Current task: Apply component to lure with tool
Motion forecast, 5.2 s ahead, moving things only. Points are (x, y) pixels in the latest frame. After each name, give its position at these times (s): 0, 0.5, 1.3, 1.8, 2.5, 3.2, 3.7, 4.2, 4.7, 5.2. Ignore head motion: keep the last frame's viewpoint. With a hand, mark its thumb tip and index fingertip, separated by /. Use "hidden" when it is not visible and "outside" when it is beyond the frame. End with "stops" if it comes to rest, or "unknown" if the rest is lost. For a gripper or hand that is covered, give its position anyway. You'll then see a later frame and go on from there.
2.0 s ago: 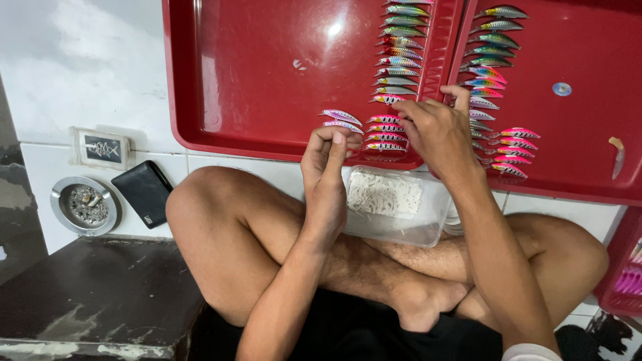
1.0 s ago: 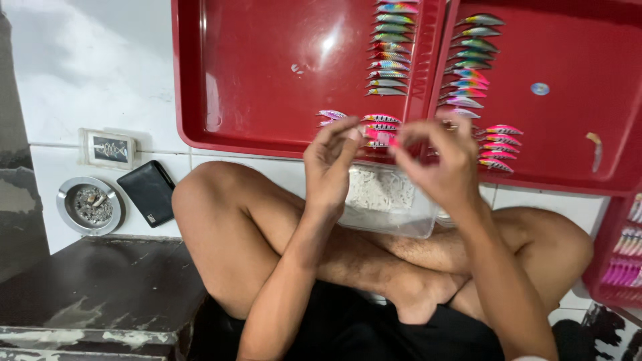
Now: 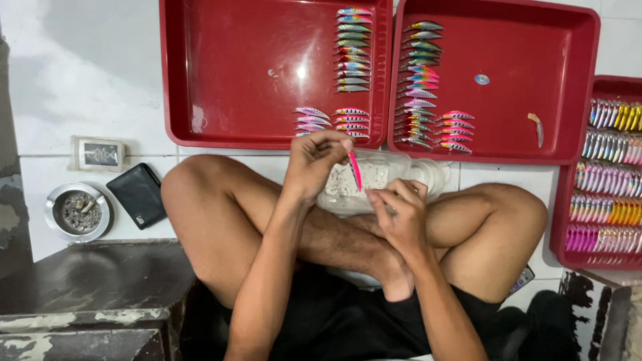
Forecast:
pink lure with black stripes: (355, 170) (361, 181) (356, 180) (349, 145) (348, 98) (349, 105) (348, 105) (345, 126) (338, 125) (332, 125)
left hand: (351, 143)/(351, 136) (363, 152)/(364, 146) (366, 153)/(367, 149) (331, 124)/(330, 119) (308, 111)/(302, 109) (310, 110)/(304, 110) (313, 111)/(307, 108) (328, 113)/(329, 103) (312, 110)/(312, 102) (303, 114)/(302, 109)
right hand: (369, 193)/(368, 193) (369, 187)/(368, 174) (370, 230)/(348, 193) (355, 163)/(360, 146) (362, 97)/(362, 93) (361, 104)/(358, 100) (366, 102)/(366, 94) (352, 122)/(359, 122) (382, 186)/(372, 169) (371, 182)/(360, 165)

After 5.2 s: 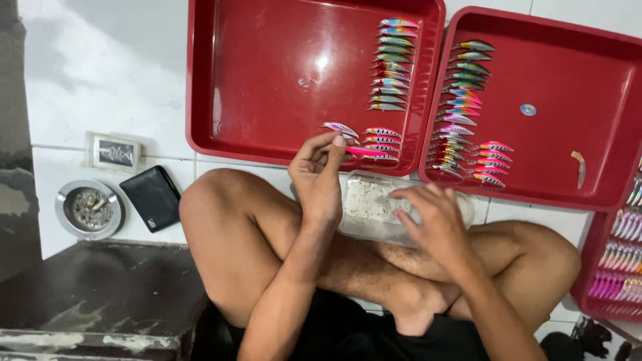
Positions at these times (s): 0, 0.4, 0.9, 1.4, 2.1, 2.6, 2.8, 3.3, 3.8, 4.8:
pink lure with black stripes: (366, 151) (373, 149) (381, 117) (382, 124) stops
gray and silver lure: (386, 107) (386, 107) (386, 107) (386, 107) (386, 107) (386, 108) (384, 106) (384, 110) (418, 202) (405, 216)
left hand: (338, 139)/(336, 132) (351, 142)/(349, 141) (355, 139)/(355, 138) (359, 140)/(359, 141) (358, 140)/(360, 142) (359, 142)/(361, 144) (357, 141)/(359, 143) (355, 138)/(357, 141) (409, 195)/(408, 179) (406, 192)/(412, 185)
right hand: (400, 214)/(391, 196) (384, 146)/(382, 141) (395, 117)/(391, 109) (393, 125)/(390, 115) (393, 121)/(392, 114) (399, 114)/(397, 103) (399, 116)/(395, 103) (403, 110)/(397, 94) (429, 218)/(441, 193) (411, 230)/(409, 231)

